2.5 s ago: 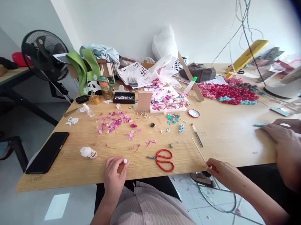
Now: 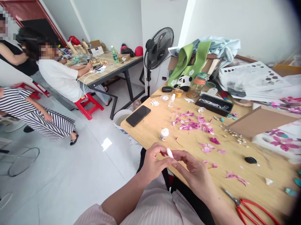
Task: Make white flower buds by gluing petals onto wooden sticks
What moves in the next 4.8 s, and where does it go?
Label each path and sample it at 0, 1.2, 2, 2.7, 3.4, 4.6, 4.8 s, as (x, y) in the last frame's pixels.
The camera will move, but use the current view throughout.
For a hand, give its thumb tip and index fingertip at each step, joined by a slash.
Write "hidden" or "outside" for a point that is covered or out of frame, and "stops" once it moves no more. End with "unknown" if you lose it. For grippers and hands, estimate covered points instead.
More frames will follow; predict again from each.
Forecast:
small white flower bud: (170, 153) (193, 159) (185, 164) (189, 165) (193, 168) (198, 173) (198, 173)
left hand: (177, 159)/(170, 157) (173, 154)/(175, 158) (161, 145)/(162, 144) (157, 140)/(156, 152) (167, 139)/(162, 128) stops
right hand: (172, 162)/(170, 153) (192, 162)/(190, 158) (185, 168)/(186, 168) (188, 169)/(188, 168) (194, 172)/(194, 170) (198, 174)/(197, 172) (198, 174)/(197, 172)

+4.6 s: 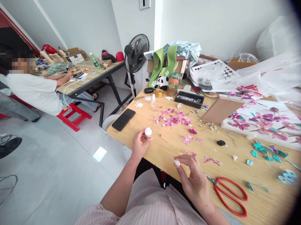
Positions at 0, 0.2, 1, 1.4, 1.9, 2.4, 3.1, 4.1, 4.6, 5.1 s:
white glue bottle: (148, 134) (148, 134) (148, 133) (148, 134) (148, 134) (148, 133) (147, 134) (157, 139) (165, 145) (167, 147)
left hand: (151, 138)/(146, 130) (151, 138)/(146, 130) (151, 138)/(146, 130) (151, 138)/(146, 130) (151, 138)/(146, 129) (151, 138)/(146, 130) (150, 137)/(146, 132) (154, 139)/(156, 133) (158, 144)/(165, 138) (159, 145)/(166, 141)

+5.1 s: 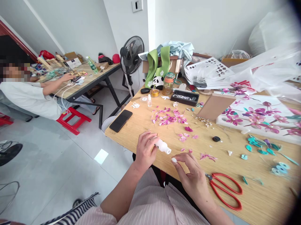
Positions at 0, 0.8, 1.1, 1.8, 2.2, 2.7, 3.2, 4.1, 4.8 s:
white glue bottle: (161, 146) (162, 147) (162, 147) (160, 141) (157, 138) (157, 141) (156, 143) (158, 143) (159, 142)
left hand: (154, 144)/(161, 140) (154, 145)/(162, 140) (155, 144)/(163, 140) (160, 146)/(160, 137) (155, 142)/(151, 134) (152, 135)/(154, 136) (152, 137)/(154, 137) (154, 136)/(155, 137) (155, 135)/(157, 136)
right hand: (175, 162)/(175, 163) (175, 162)/(174, 163) (174, 161)/(174, 162) (175, 159)/(176, 162) (177, 159)/(178, 162) (177, 157)/(178, 162) (175, 156)/(174, 160) (176, 156)/(174, 159) (178, 157)/(178, 161)

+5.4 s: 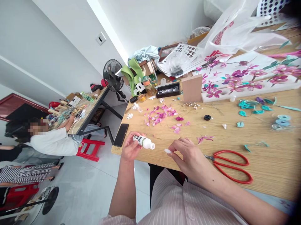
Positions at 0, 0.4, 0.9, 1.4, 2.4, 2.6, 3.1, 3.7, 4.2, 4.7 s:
white glue bottle: (143, 142) (140, 143) (141, 143) (139, 141) (143, 142) (146, 143) (150, 143) stops
left hand: (138, 141)/(138, 136) (134, 142)/(135, 138) (135, 140)/(134, 138) (134, 140)/(133, 136) (137, 140)/(137, 135) (140, 141)/(140, 135) (145, 142)/(145, 137) (146, 142)/(146, 137) stops

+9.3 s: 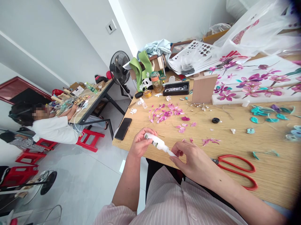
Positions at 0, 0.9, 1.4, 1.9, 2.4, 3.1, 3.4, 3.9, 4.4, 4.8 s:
small white flower bud: (171, 153) (170, 153) (170, 153) (171, 154) (170, 153) (169, 153) (167, 153) (162, 151) (154, 148) (148, 140)
white glue bottle: (156, 142) (156, 142) (156, 142) (156, 142) (155, 142) (154, 142) (153, 143) (150, 143) (147, 144) (145, 143)
left hand: (153, 140)/(152, 135) (153, 140)/(152, 135) (152, 140)/(152, 135) (151, 140)/(152, 135) (150, 141)/(150, 136) (149, 141)/(149, 136) (148, 141)/(148, 136) (145, 141)/(146, 137) (143, 143)/(144, 140) (140, 142)/(143, 140)
right hand: (174, 155)/(175, 159) (173, 155)/(174, 158) (173, 155)/(175, 158) (173, 155)/(175, 158) (171, 155)/(174, 158) (169, 155)/(173, 158) (168, 154)/(171, 158) (162, 152)/(165, 154) (154, 150)/(157, 151) (147, 143)/(151, 144)

